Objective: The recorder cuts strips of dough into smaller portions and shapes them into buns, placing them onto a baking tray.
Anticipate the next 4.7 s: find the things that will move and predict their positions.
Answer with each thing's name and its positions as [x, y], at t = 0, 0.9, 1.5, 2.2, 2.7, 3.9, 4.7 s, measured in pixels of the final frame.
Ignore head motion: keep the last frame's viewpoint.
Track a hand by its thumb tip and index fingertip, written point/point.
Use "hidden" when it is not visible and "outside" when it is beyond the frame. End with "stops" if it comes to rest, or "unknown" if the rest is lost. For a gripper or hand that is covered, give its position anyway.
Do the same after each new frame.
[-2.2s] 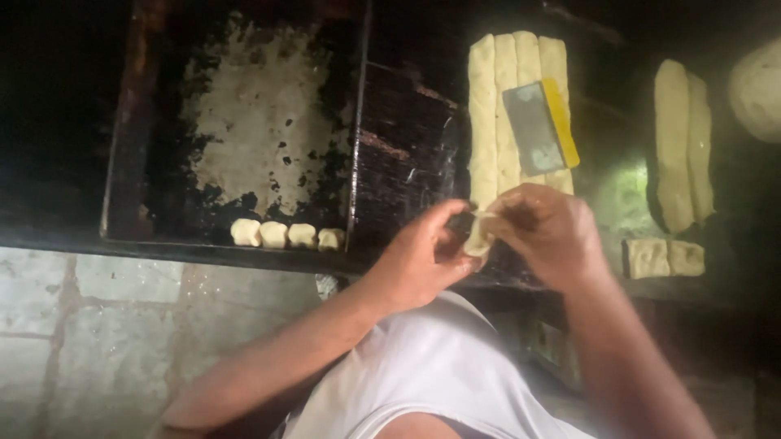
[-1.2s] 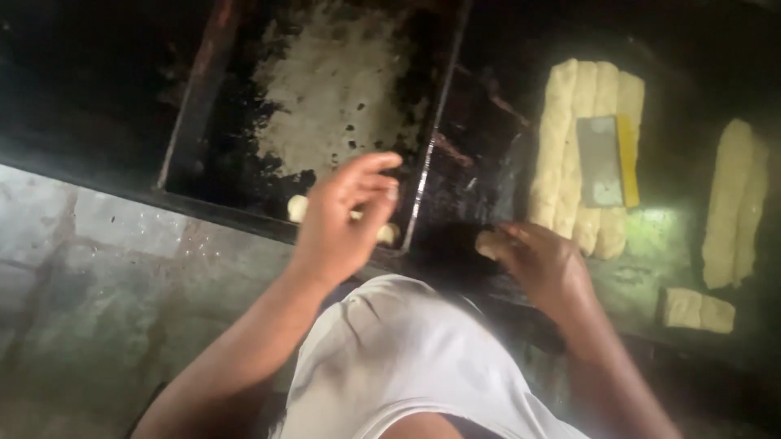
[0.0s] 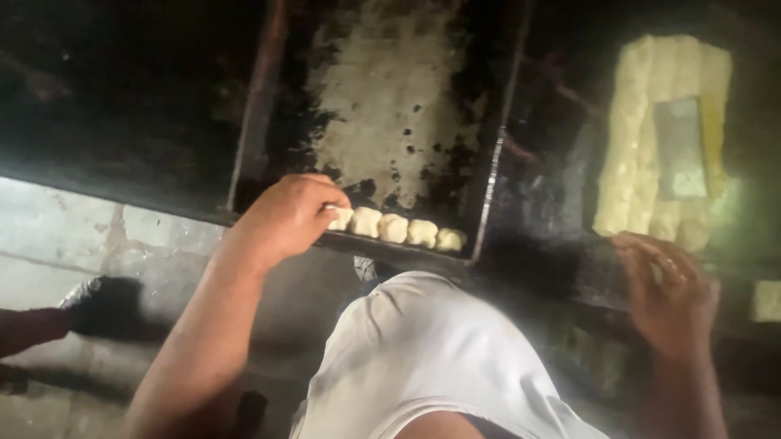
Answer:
small dough piece: [338, 217] [280, 212] stops
small dough piece: [768, 300] [637, 311] [609, 296] [536, 261] [539, 275] [568, 256] [540, 210]
left hand: [335, 213]/[345, 206] [611, 307]/[612, 277] [575, 293]/[569, 279] [507, 265]/[491, 263] [523, 269]/[532, 254] [551, 248]/[553, 233] [534, 208]/[535, 184]
right hand: [629, 247]/[621, 245] [623, 311]/[626, 280] [576, 282]/[582, 270] [591, 247]/[583, 227] [548, 269]/[551, 260] [550, 289]/[572, 273] [554, 324]/[550, 289]

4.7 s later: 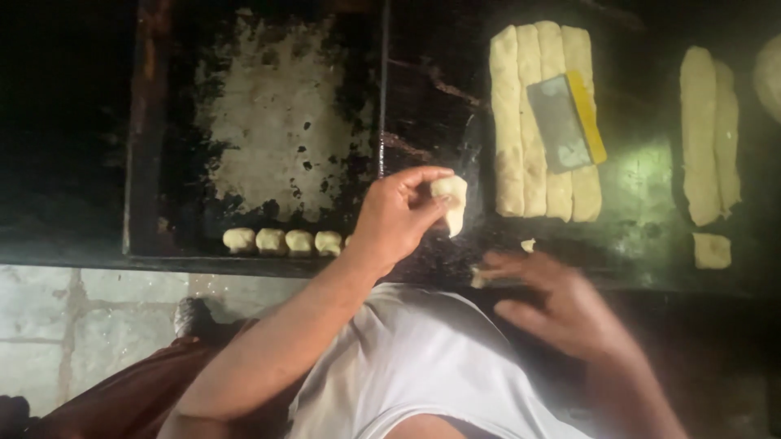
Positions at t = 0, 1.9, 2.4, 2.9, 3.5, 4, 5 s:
small dough piece: [450, 201] [206, 278] [159, 259] [163, 259] [218, 281] stops
small dough piece: [711, 251] [711, 251] [711, 251] [711, 251] [711, 251] [701, 278] [555, 285]
left hand: [453, 201]/[453, 178] [231, 238]/[238, 236] [181, 247]/[192, 233] [188, 251]/[196, 240] [247, 201]/[249, 187] [474, 257]/[481, 246] [538, 271]/[549, 273]

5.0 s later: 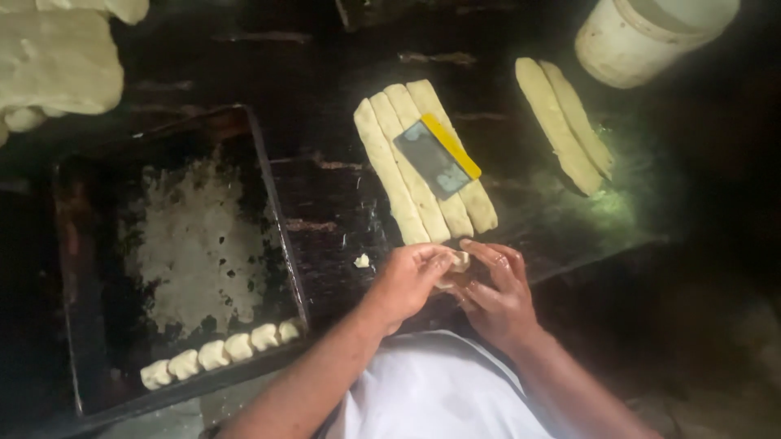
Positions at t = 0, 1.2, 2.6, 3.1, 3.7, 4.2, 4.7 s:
small dough piece: [454, 267] [486, 249] [434, 292] [397, 302] [129, 389] [166, 371] [166, 371]
dough scraper with yellow handle: [436, 156] [436, 156] [436, 156] [436, 156] [436, 156] [452, 150] [537, 131]
left hand: [447, 262]/[459, 261] [467, 263]/[459, 265] [419, 279]/[420, 249] [400, 299]/[402, 295] [127, 394]/[137, 391] [258, 293]/[251, 261] [376, 259]/[371, 231]
right hand: [453, 291]/[453, 276] [582, 218]/[584, 200] [448, 291]/[448, 277] unknown

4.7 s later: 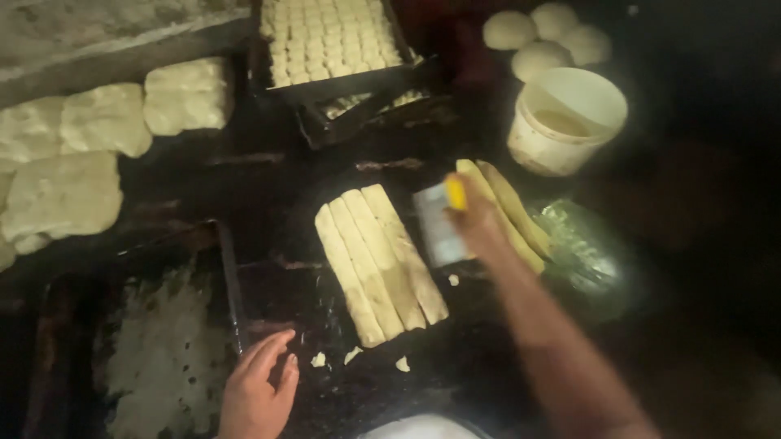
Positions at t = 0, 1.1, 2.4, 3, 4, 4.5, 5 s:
long dough strip: [406, 254] [560, 333] [497, 337] [495, 323] [478, 318] [466, 319] [461, 327]
left hand: [294, 359]/[288, 331] [417, 344]/[433, 321] [429, 377]/[435, 348] [412, 373]/[419, 349] [382, 376]/[375, 359] [342, 381]/[342, 371] [320, 373]/[319, 361]
right hand: [443, 217]/[446, 178] [570, 335]/[572, 314] [526, 338]/[526, 309] [489, 343]/[488, 312] [409, 396]/[405, 361] [387, 410]/[366, 377] [395, 329]/[383, 306]

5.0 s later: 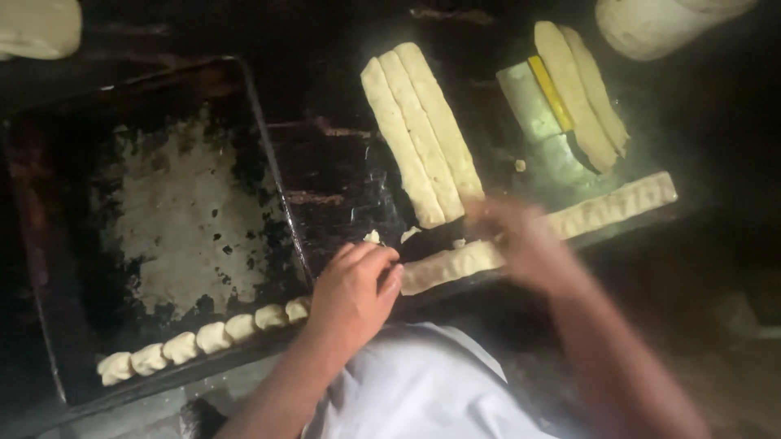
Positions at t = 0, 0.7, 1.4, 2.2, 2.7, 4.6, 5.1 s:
dough scraper with yellow handle: [535, 99] [557, 146] [476, 287] [611, 210] outside hidden hidden
left hand: [398, 269]/[395, 257] [417, 285]/[409, 273] [413, 281]/[406, 278] [407, 272]/[400, 268] [406, 281]/[399, 270] [392, 243]/[393, 229] [404, 253]/[399, 225]
right hand: [476, 232]/[463, 205] [561, 133]/[583, 110] [480, 273]/[486, 234] [623, 194]/[642, 172] [770, 153]/[762, 152] unknown

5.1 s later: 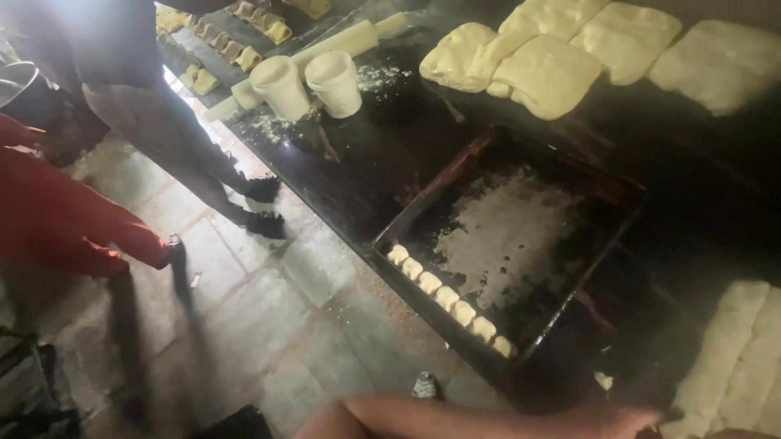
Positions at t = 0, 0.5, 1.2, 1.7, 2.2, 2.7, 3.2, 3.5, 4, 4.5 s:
small dough piece: hidden [666, 429] [642, 420] [649, 417] outside outside outside outside outside outside
left hand: outside/[671, 428] outside/[652, 427] [631, 424]/[644, 401] [644, 428]/[655, 403] outside/[684, 438] outside outside outside/[671, 433] outside [610, 401]/[617, 374]

